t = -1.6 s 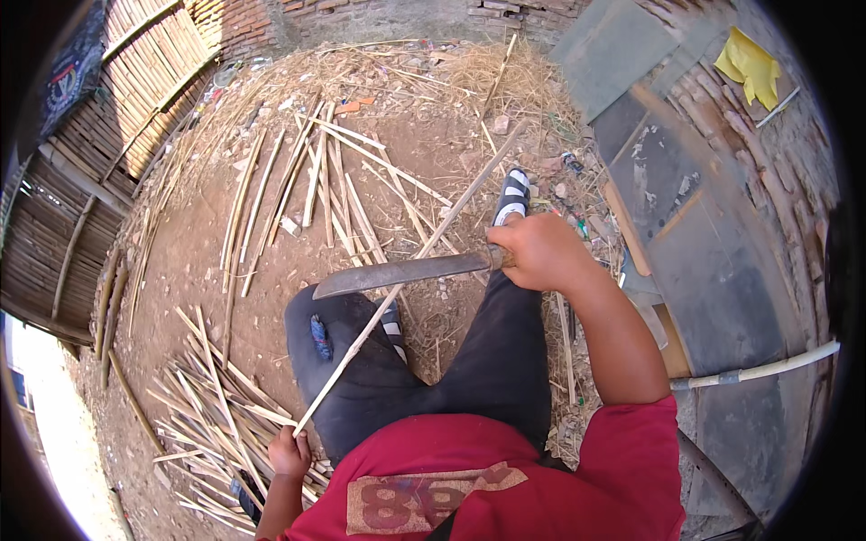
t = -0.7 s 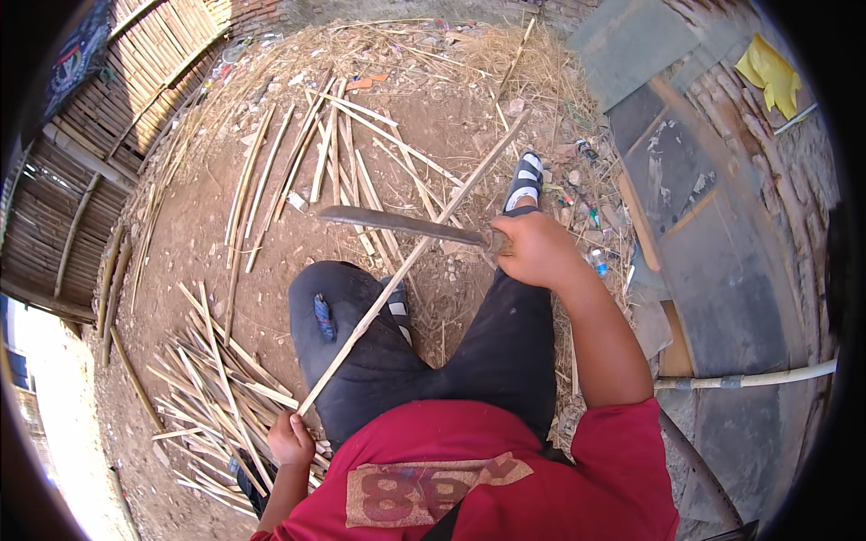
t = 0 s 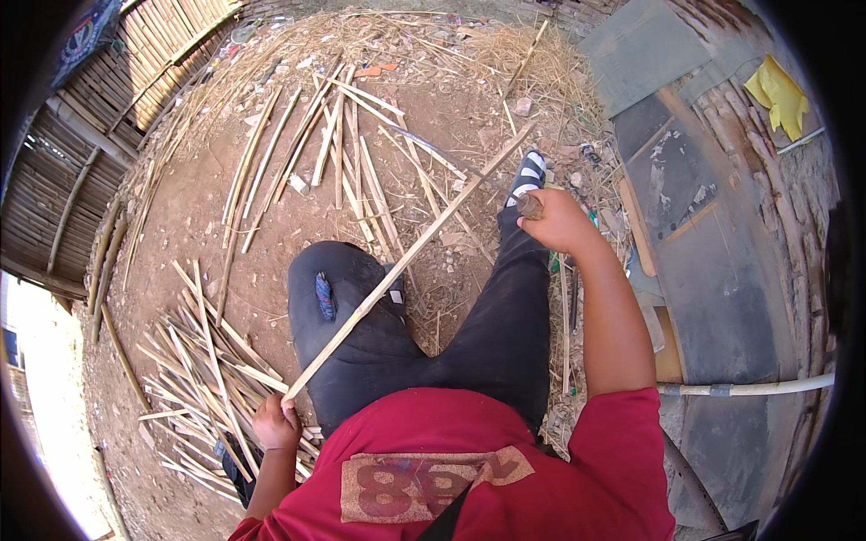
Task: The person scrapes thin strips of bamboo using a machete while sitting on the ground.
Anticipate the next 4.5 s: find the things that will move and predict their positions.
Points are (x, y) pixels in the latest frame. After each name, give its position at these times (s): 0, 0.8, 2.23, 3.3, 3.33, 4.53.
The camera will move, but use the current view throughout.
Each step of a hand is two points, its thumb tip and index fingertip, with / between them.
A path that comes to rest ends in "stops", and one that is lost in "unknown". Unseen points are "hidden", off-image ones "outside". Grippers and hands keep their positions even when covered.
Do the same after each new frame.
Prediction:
machete: (463, 168) (417, 212) (409, 193) (469, 170) (465, 171) (457, 182)
long bamboo strip: (411, 253) (408, 240) (403, 228) (402, 289) (400, 289) (387, 293)
left hand: (290, 398)/(282, 404) (286, 393)/(284, 403) (288, 390)/(287, 403) (300, 406)/(279, 402) (313, 414)/(295, 410) (350, 453)/(358, 447)
right hand: (523, 220)/(528, 206) (475, 247)/(476, 235) (483, 239)/(478, 214) (434, 243)/(430, 235) (431, 243)/(428, 233) (428, 254)/(425, 243)

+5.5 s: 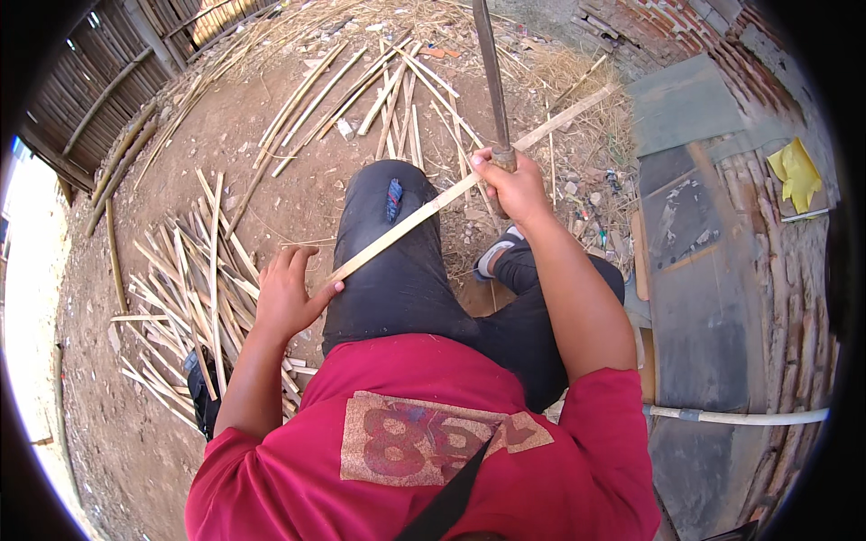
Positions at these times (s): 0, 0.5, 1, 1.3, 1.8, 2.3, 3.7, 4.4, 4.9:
machete: (494, 84) (430, 91) (461, 157) (466, 141) (475, 134) (454, 142) (531, 112) (528, 110) (503, 123)
long bamboo strip: (465, 184) (466, 151) (437, 150) (440, 156) (438, 160) (435, 167) (442, 166) (437, 165) (435, 159)
left hand: (336, 275)/(313, 257) (341, 282)/(324, 284) (319, 272)/(320, 296) (329, 276)/(317, 293) (323, 278)/(309, 292) stops
right hand: (473, 161)/(476, 162) (458, 158)/(462, 149) (519, 183)/(524, 166) (519, 180)/(523, 165) (526, 175)/(530, 161) (508, 179)/(511, 167) (536, 165)/(544, 159) (533, 162)/(541, 154) (520, 175)/(524, 164)

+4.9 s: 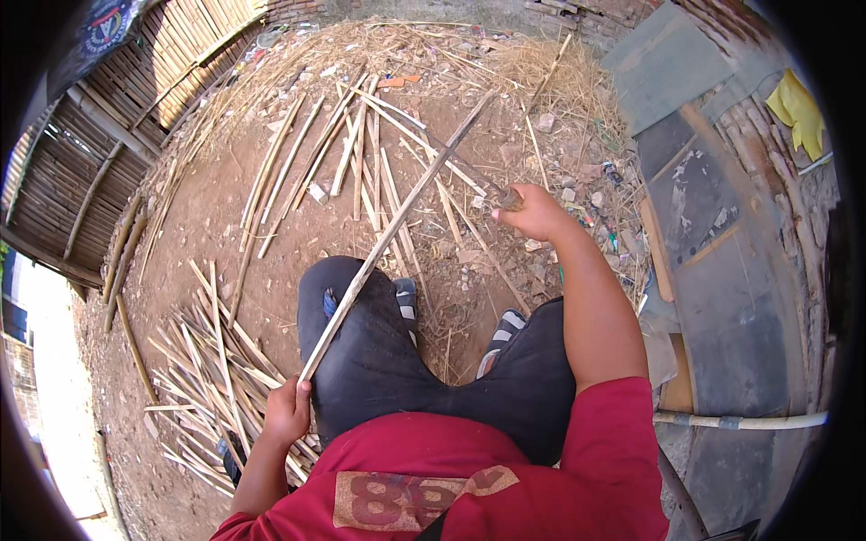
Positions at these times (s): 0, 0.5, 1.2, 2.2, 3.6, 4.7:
machete: (459, 162) (449, 171) (416, 185) (422, 181) (386, 264) (401, 235)
long bamboo strip: (395, 225) (403, 225) (396, 224) (402, 230) (416, 226) (413, 232)
right hand: (492, 220)/(495, 202) (492, 229)/(497, 215) (472, 238)/(474, 218) (482, 228)/(488, 214) (466, 254)/(466, 236) (481, 246)/(478, 228)

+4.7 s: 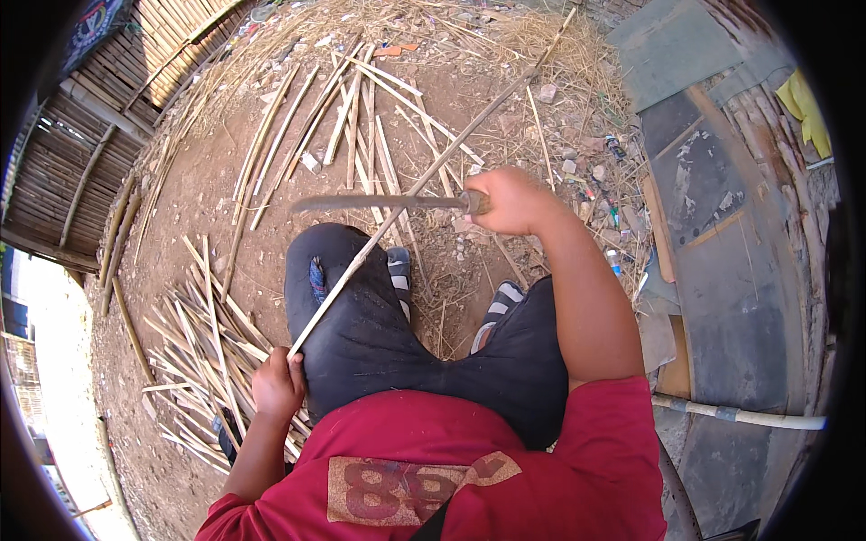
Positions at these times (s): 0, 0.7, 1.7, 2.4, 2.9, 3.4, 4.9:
machete: (392, 202) (495, 101) (471, 102) (497, 95) (426, 136) (388, 205) (430, 126)
long bamboo strip: (406, 199) (411, 200) (395, 192) (399, 197) (398, 191) (402, 190) (395, 182)
right hand: (477, 214)/(474, 195) (516, 173)/(525, 157) (500, 174)/(507, 161) (505, 164)/(515, 150) (483, 191)/(486, 166) (469, 211)/(470, 187) (484, 188)/(488, 167)

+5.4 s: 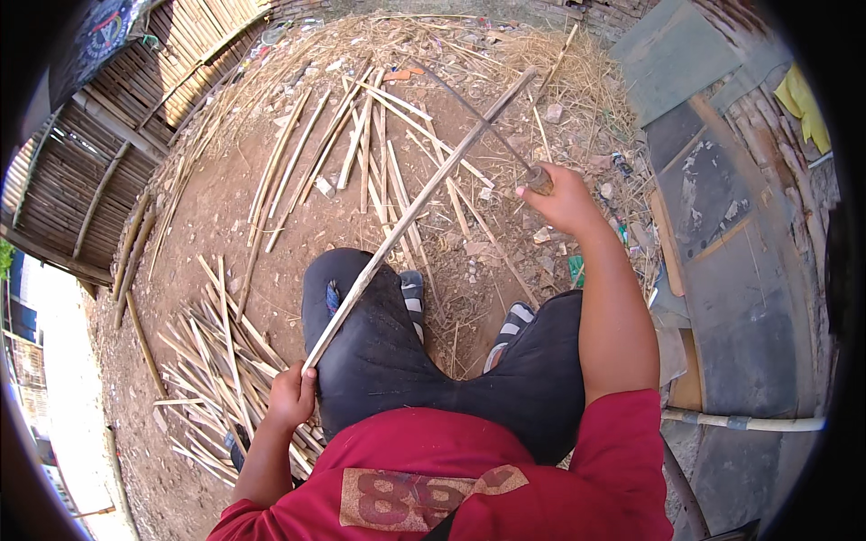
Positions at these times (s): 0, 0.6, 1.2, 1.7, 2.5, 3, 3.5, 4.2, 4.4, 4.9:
machete: (484, 122) (431, 195) (454, 158) (486, 134) (389, 244) (387, 246) (396, 229) (441, 155) (391, 243) (392, 245)
long bamboo strip: (414, 210) (412, 198) (414, 200) (412, 202) (405, 207) (408, 210) (412, 212) (392, 216) (399, 215) (398, 225)
left hand: (313, 368)/(306, 380) (313, 369)/(310, 380) (313, 368)/(309, 378) (311, 366)/(308, 378) (307, 368)/(304, 381) (305, 366)/(299, 381) (304, 363)/(298, 377) (297, 372)/(292, 383) (299, 375)/(293, 385) (294, 378)/(289, 390)
right hand: (523, 192)/(533, 169) (510, 218)/(520, 195) (517, 209)/(526, 190) (520, 204)/(529, 183) (475, 245)/(472, 222) (475, 243)/(473, 227) (482, 225)/(481, 210) (495, 210)/(498, 195) (475, 239)/(476, 218) (485, 226)/(482, 212)

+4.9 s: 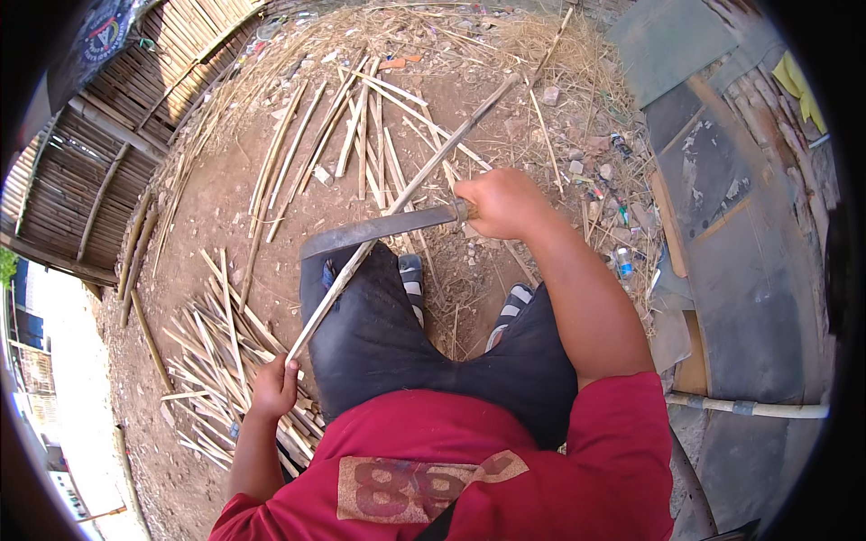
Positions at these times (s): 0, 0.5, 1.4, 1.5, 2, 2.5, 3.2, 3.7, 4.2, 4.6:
machete: (390, 225) (404, 206) (418, 169) (402, 228) (499, 138) (439, 117) (405, 170) (470, 121) (444, 137) (440, 133)
long bamboo strip: (396, 207) (400, 209) (392, 214) (397, 213) (409, 217) (392, 201) (393, 211) (392, 227) stops
left hand: (294, 360)/(290, 372) (291, 361)/(285, 370) (288, 367)/(282, 375) (285, 368)/(279, 375) (291, 374)/(286, 375) (301, 362)/(307, 386) (314, 365)/(311, 373) (313, 374)/(310, 378) (304, 367)/(299, 384) (308, 367)/(305, 377)
right hand: (481, 204)/(479, 191) (489, 206)/(486, 187) (498, 198)/(495, 178) (492, 213)/(483, 198) (532, 187)/(547, 164) (500, 177)/(510, 147) (475, 214)/(474, 198) (502, 179)/(508, 169) (491, 197)/(494, 178) (496, 200)/(496, 185)

